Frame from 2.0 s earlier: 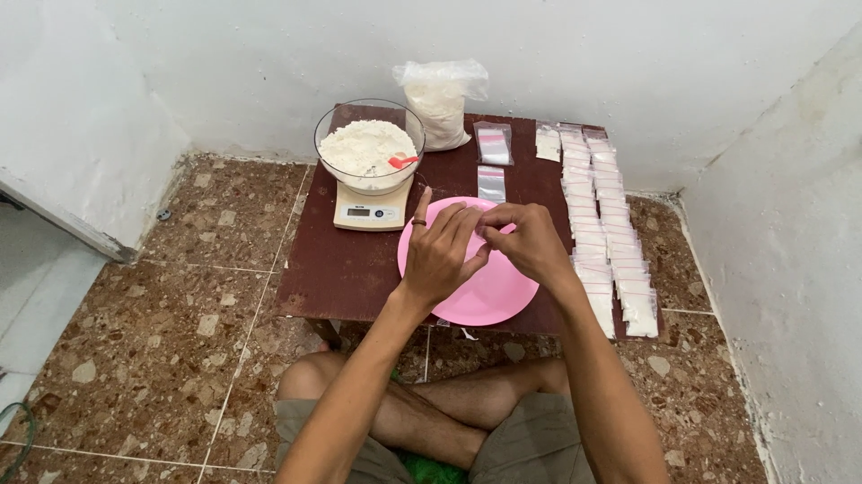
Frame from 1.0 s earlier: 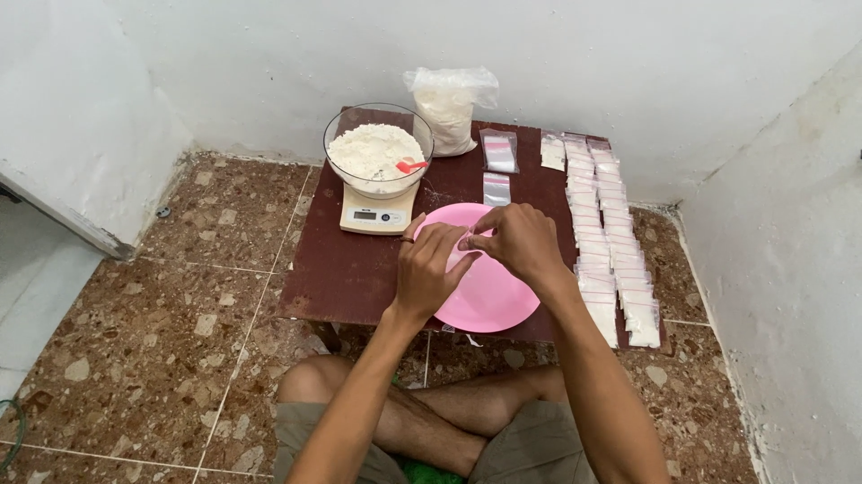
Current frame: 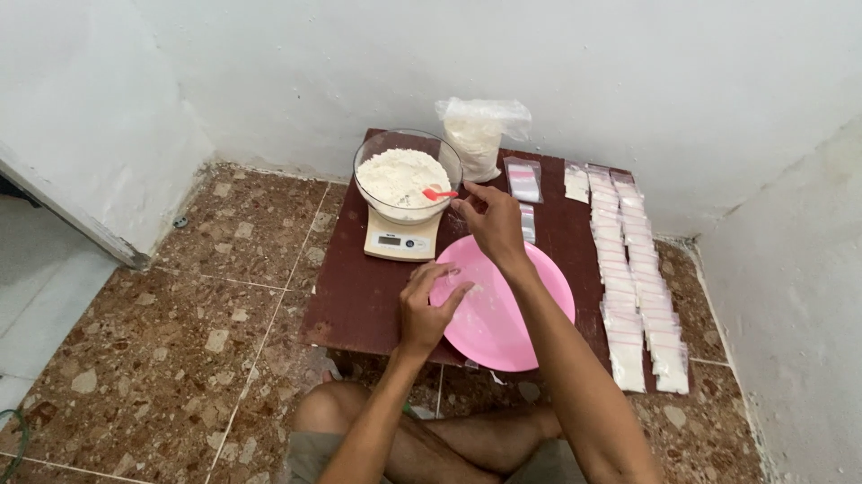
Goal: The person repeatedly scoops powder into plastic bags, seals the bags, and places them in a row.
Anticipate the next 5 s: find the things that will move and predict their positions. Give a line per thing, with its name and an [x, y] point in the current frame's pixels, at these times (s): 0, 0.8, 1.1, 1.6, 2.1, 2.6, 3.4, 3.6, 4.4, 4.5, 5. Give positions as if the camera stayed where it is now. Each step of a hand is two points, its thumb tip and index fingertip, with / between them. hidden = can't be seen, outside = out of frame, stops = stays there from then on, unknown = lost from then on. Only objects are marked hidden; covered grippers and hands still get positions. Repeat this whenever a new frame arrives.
small red plastic spoon: [438, 194] [417, 202] [418, 198] [405, 201] [398, 192] [433, 188] [496, 264] [491, 266] [465, 277] [464, 277] [449, 193]
right hand: [453, 205]/[461, 186] [432, 190]/[428, 190] [435, 187]/[432, 184] [426, 192]/[422, 186] [423, 187]/[420, 189] [463, 186]/[459, 188] [529, 254]/[525, 256] [521, 255]/[518, 257] [485, 271]/[477, 267] [485, 272]/[479, 267] [474, 186]/[470, 182]

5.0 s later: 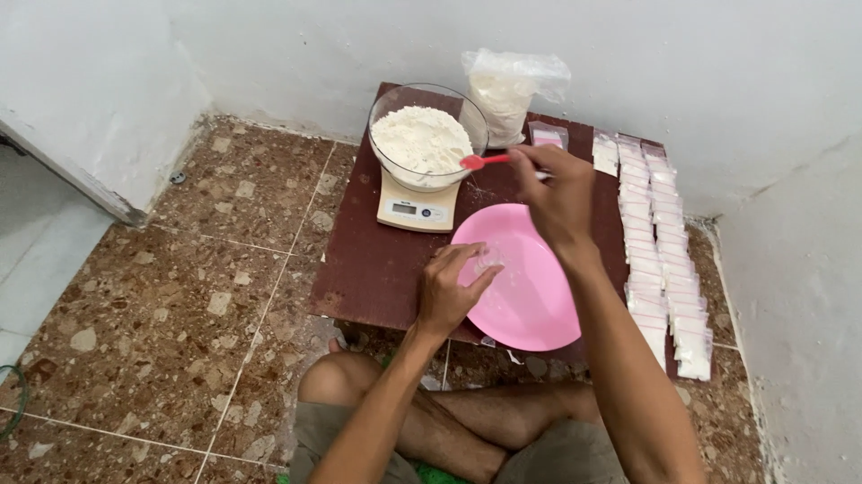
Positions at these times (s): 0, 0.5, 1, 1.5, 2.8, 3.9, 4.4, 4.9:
small red plastic spoon: [485, 160] [446, 164] [435, 166] [450, 151] [561, 217] [560, 216] [530, 249] [537, 190]
small clear zip bag: [489, 261] [485, 257] [487, 257] [488, 259] [513, 233] [498, 234] [500, 236] [500, 243]
left hand: [497, 269]/[486, 247] [496, 267]/[484, 244] [498, 266]/[486, 245] [501, 266]/[490, 247] [528, 240]/[512, 219] [515, 242]/[498, 220] [515, 241]/[500, 220] [522, 250]/[505, 230]
right hand: [512, 154]/[508, 149] [461, 151]/[456, 152] [461, 153]/[455, 158] [480, 147]/[475, 152] [600, 206]/[594, 211] [605, 208]/[594, 203] [563, 249]/[561, 243] [571, 192]/[570, 181]

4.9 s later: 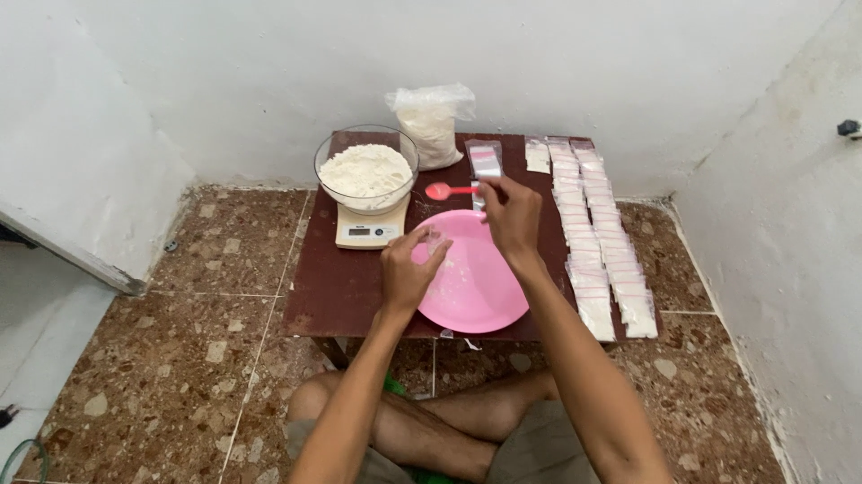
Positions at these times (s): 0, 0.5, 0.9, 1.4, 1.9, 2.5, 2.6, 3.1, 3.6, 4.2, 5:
small red plastic spoon: [451, 191] [402, 165] [409, 169] stops
small clear zip bag: [432, 242] [415, 240] [424, 235] [466, 234] [465, 240] [454, 225] [453, 223] [467, 243] [463, 229] [465, 246] [469, 248]
left hand: [452, 244]/[436, 230] [432, 245]/[417, 228] [441, 239]/[424, 221] [480, 235]/[464, 219] [477, 243]/[466, 223] [461, 247]/[455, 232] [459, 246]/[452, 230] [465, 241]/[460, 224] [461, 224]/[461, 219] [468, 225]/[466, 224] [465, 228]/[470, 228]
right hand: [480, 188]/[477, 179] [418, 159]/[410, 160] [425, 164]/[437, 151] [480, 231]/[475, 220] [476, 239]/[474, 242] [475, 214]/[470, 215] [478, 211]/[471, 212] [480, 224]/[472, 224] [481, 229]/[480, 211] [467, 229]/[466, 224] [473, 232]/[470, 232]

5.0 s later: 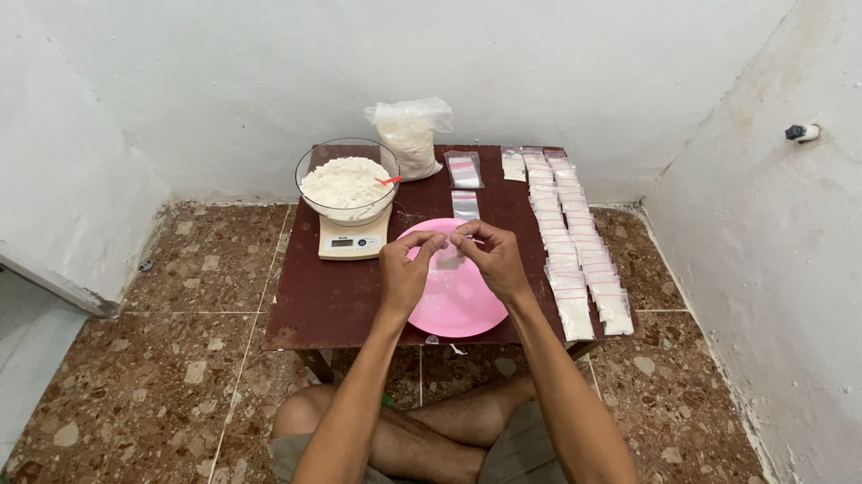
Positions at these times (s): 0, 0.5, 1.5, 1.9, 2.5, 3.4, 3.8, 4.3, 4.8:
left hand: [444, 235]/[449, 235] [445, 240]/[448, 246] [448, 246]/[449, 250] [445, 241]/[462, 258] [439, 237]/[472, 240] [422, 237]/[454, 237] [422, 234]/[455, 236] [424, 233]/[450, 229] [424, 238]/[425, 224]
right hand: [451, 239]/[449, 239] [449, 244]/[448, 244] [463, 245]/[466, 248] [466, 239]/[466, 240] [475, 243]/[479, 231] [435, 318]/[447, 264] [432, 319]/[448, 260] [448, 291]/[460, 253] [461, 244]/[462, 238]

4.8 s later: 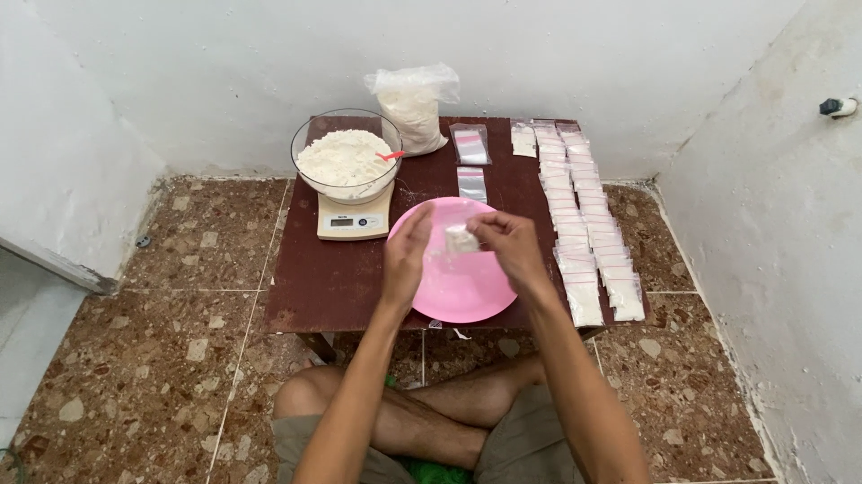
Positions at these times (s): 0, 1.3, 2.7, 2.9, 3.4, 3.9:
small clear zip bag: [462, 234] [526, 150] stops
left hand: [430, 220]/[432, 203] [412, 249]/[420, 240] [410, 248]/[418, 241] [410, 249]/[418, 243] stops
right hand: [470, 226]/[470, 219] [544, 151]/[535, 151] [471, 196]/[479, 183] [461, 200]/[471, 192] [482, 195]/[479, 191] [476, 192]/[473, 192]

